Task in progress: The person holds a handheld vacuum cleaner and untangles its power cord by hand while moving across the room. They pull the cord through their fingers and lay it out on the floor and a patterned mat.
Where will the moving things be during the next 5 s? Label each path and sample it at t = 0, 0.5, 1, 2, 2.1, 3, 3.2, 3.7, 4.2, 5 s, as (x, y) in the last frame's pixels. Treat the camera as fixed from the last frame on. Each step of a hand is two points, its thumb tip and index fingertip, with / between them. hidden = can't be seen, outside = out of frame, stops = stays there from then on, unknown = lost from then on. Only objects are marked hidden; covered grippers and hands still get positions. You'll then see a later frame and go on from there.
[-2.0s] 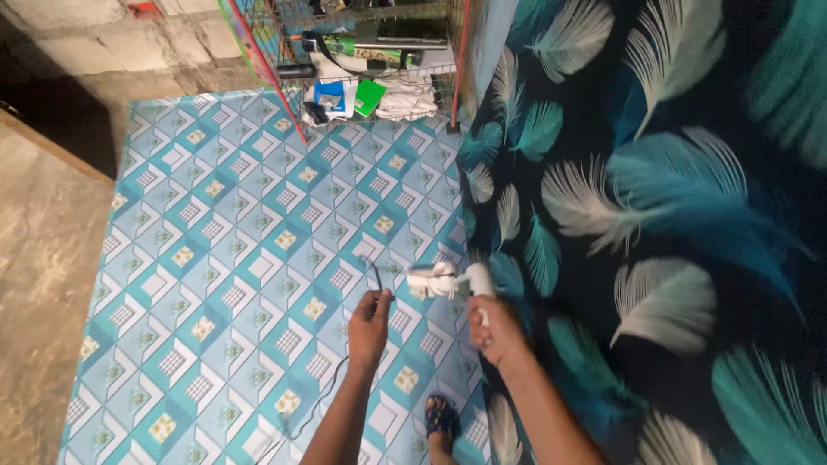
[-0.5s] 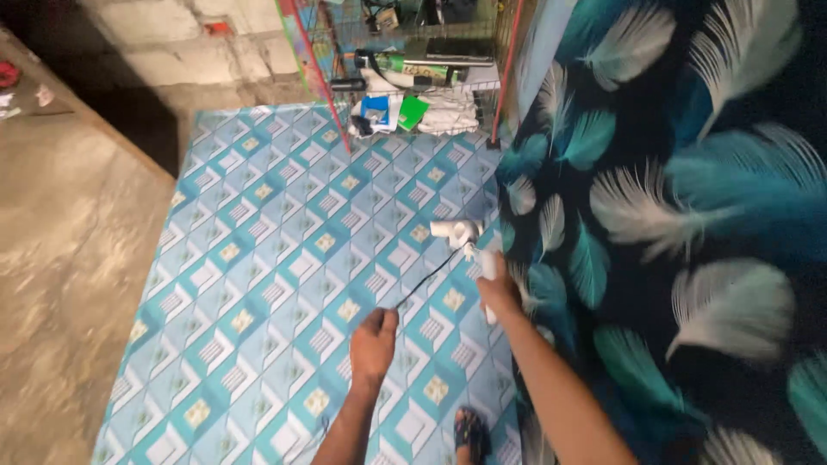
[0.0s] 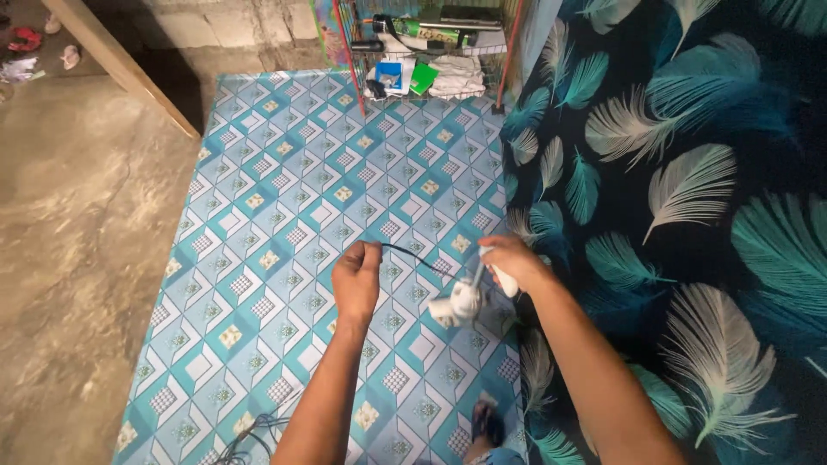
white stick vacuum cleaner: (472, 292) (492, 297) (495, 241) (456, 309) (432, 334) (300, 309) (291, 302) (321, 342) (242, 388) (92, 424)
black power cord: (380, 245) (399, 252) (415, 263) (352, 382) (311, 404) (218, 441) (208, 436) (161, 447) outside outside
left hand: (375, 245)/(378, 263) (395, 256)/(404, 272) (416, 275)/(427, 285) (343, 386)/(357, 404) (301, 409)/(318, 428) (221, 450)/(235, 451) (206, 452)/(227, 449) outside outside outside
right hand: (485, 256)/(480, 243) (510, 282)/(502, 266) (511, 260)/(503, 243) (487, 336)/(486, 298) (474, 351)/(469, 312) (359, 329)/(342, 295) (355, 323)/(332, 289) (392, 306)/(344, 299) (303, 347)/(254, 349) (194, 369)/(157, 358)

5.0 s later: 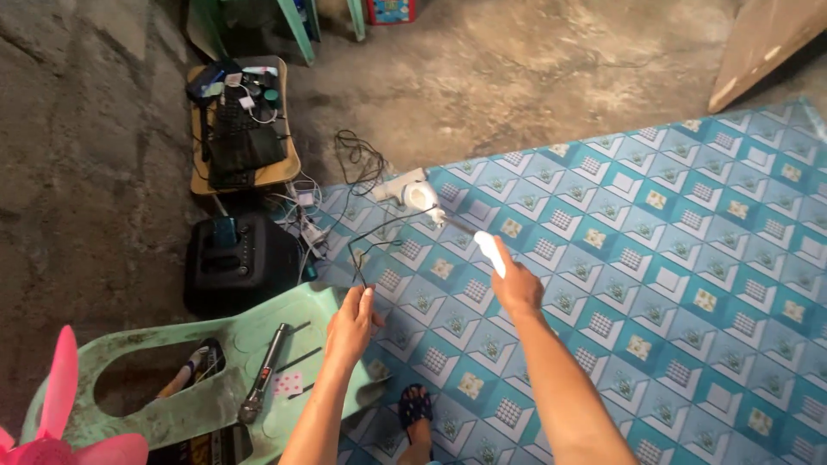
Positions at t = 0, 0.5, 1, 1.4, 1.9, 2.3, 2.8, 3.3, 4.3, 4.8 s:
white stick vacuum cleaner: (441, 216) (478, 276) (524, 378) (499, 373) (471, 258) (466, 221) (496, 279) outside (562, 294) (592, 370)
black power cord: (358, 265) (393, 293) (425, 361) (436, 358) (400, 274) (405, 255) (437, 296) (510, 423) (497, 315) (549, 393)
left hand: (368, 293)/(372, 292) (402, 317)/(405, 310) (422, 390)/(427, 378) (429, 388)/(432, 365) (393, 309)/(394, 297) (396, 292)/(397, 282) (428, 320)/(431, 313) (511, 455)/(511, 434) (493, 338)/(491, 323) (541, 429)/(550, 400)
right hand: (495, 274)/(499, 241) (527, 344)/(540, 336) (565, 442)/(578, 418) (519, 445)/(533, 398) (487, 324)/(505, 292) (477, 281)/(477, 286) (516, 340)/(519, 340) outside (556, 354)/(552, 361) (577, 461)/outside

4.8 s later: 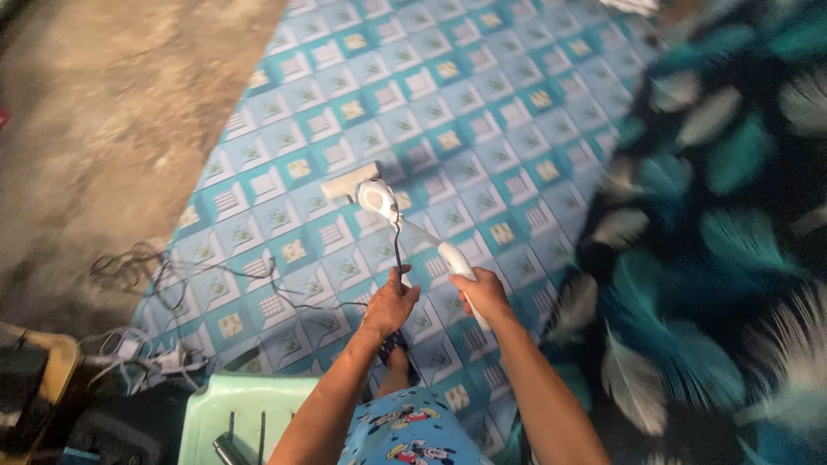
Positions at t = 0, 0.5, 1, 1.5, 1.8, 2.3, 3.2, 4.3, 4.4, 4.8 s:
white stick vacuum cleaner: (402, 220) (542, 345) (561, 338) (573, 242) (576, 231) (602, 238) (471, 174) (366, 51) (356, 39) outside
black power cord: (398, 265) (502, 353) (521, 338) (512, 273) (505, 276) (532, 261) (413, 213) (331, 80) (333, 62) (299, 19)
left hand: (417, 290)/(405, 267) (513, 387)/(499, 349) (527, 369)/(518, 335) (514, 295)/(503, 273) (507, 297)/(495, 278) (530, 264)/(521, 267) (410, 217)/(412, 221) (339, 80)/(336, 92) (342, 57)/(340, 72) (310, 14)/(311, 33)
right hand: (452, 278)/(457, 285) (573, 392)/(567, 396) (566, 372)/(560, 372) (569, 272)/(562, 277) (571, 276)/(563, 282) (611, 286)/(611, 293) (520, 199)/(521, 200) (423, 65)/(406, 38) (409, 49)/(392, 23) outside

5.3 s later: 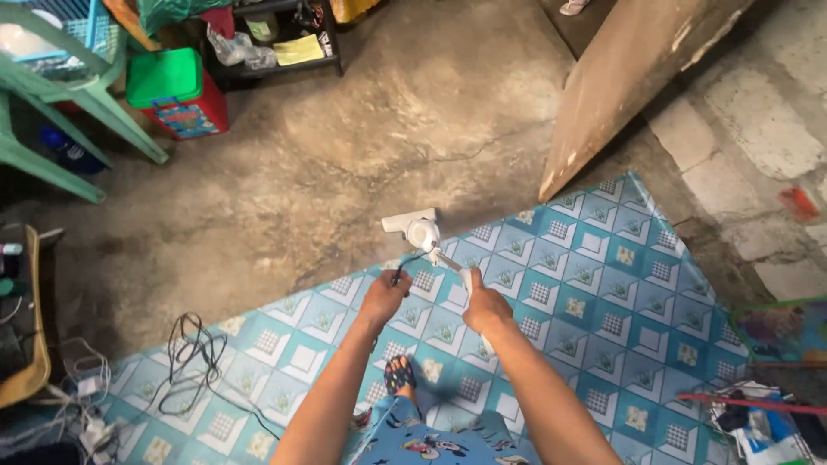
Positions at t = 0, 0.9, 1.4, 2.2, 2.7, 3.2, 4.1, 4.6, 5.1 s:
white stick vacuum cleaner: (434, 252) (421, 118) (401, 62) (372, 9) (374, 36) (391, 62) (396, 54) (373, 32) (375, 52)
black power cord: (397, 274) (391, 148) (379, 116) (358, 64) (363, 83) (392, 100) (380, 117) (356, 99) (344, 101)
left hand: (408, 279)/(404, 277) (404, 147)/(396, 151) (390, 113)/(380, 120) (367, 60)/(361, 70) (373, 80)/(364, 88) (402, 92)/(399, 103) (389, 118)/(383, 126) (359, 101)/(361, 115) (340, 105)/(350, 117)
right hand: (474, 314)/(476, 268) (455, 148)/(451, 118) (428, 95)/(426, 66) (395, 37)/(394, 15) (407, 76)/(407, 50) (408, 77)/(406, 78) (420, 77)/(421, 95) (396, 55)/(398, 75) (399, 78)/(400, 99)

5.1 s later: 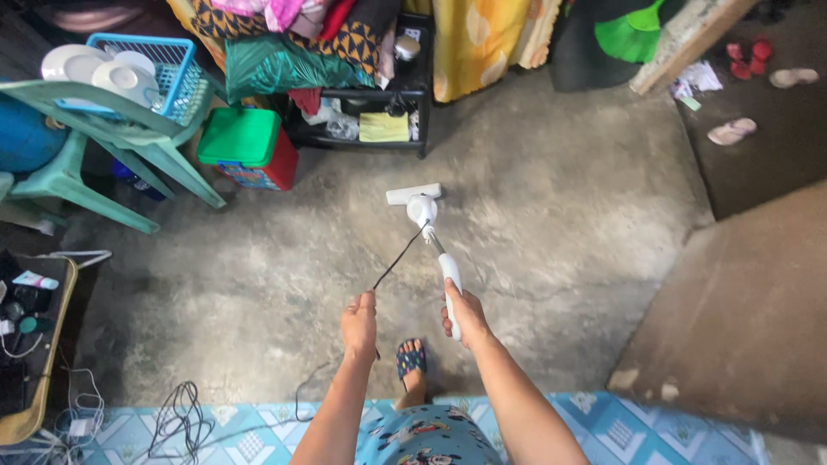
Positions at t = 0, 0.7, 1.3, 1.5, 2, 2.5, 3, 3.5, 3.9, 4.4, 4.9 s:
white stick vacuum cleaner: (432, 235) (401, 351) (346, 235) (330, 210) (324, 193) (327, 299) (311, 411) (174, 414) (178, 338) (180, 375) outside
black power cord: (376, 287) (326, 367) (279, 343) (249, 315) (255, 306) (255, 352) (227, 415) (80, 425) (114, 427) (115, 439) outside
left hand: (369, 294)/(377, 307) (320, 376)/(333, 385) (278, 353)/(284, 361) (249, 321)/(255, 325) (256, 316)/(257, 319) (261, 364)/(269, 371) (239, 426)/(251, 430) (68, 435)/(98, 436) (113, 442)/(127, 443) (102, 455)/outside outside
right hand: (449, 281)/(445, 299) (424, 375)/(429, 381) (362, 275)/(364, 283) (334, 247)/(337, 256) (333, 252)/(339, 266) (336, 352)/(342, 352) (307, 451)/(314, 454) (184, 431)/(193, 436) (183, 397)/(187, 404) (177, 452)/(190, 447) outside

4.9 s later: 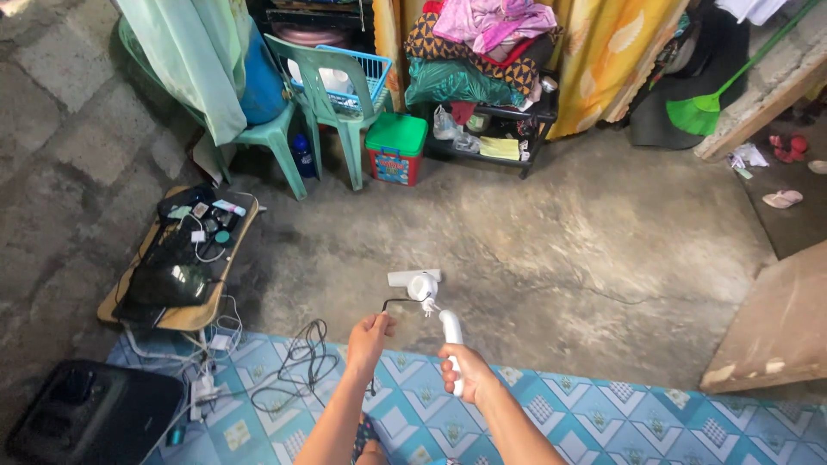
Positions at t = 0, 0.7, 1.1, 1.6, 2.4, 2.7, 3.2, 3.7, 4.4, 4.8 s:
white stick vacuum cleaner: (432, 306) (428, 351) (380, 309) (343, 227) (400, 313) (455, 388) outside outside outside outside
black power cord: (384, 307) (345, 337) (314, 319) (289, 297) (347, 351) (406, 397) (484, 442) (526, 439) (608, 446) (733, 448)
left hand: (384, 313)/(394, 322) (340, 338)/(354, 343) (306, 320)/(317, 327) (291, 308)/(287, 306) (350, 362)/(345, 362) (411, 406)/(406, 400) (478, 448)/(475, 440) (526, 459)/(525, 433) outside/(591, 455) outside/(715, 457)
right hand: (441, 353)/(446, 353) (434, 391)/(443, 392) (379, 352)/(388, 354) (341, 284)/(345, 286) (435, 391)/(441, 392) outside outside outside outside (705, 452)/(697, 454)

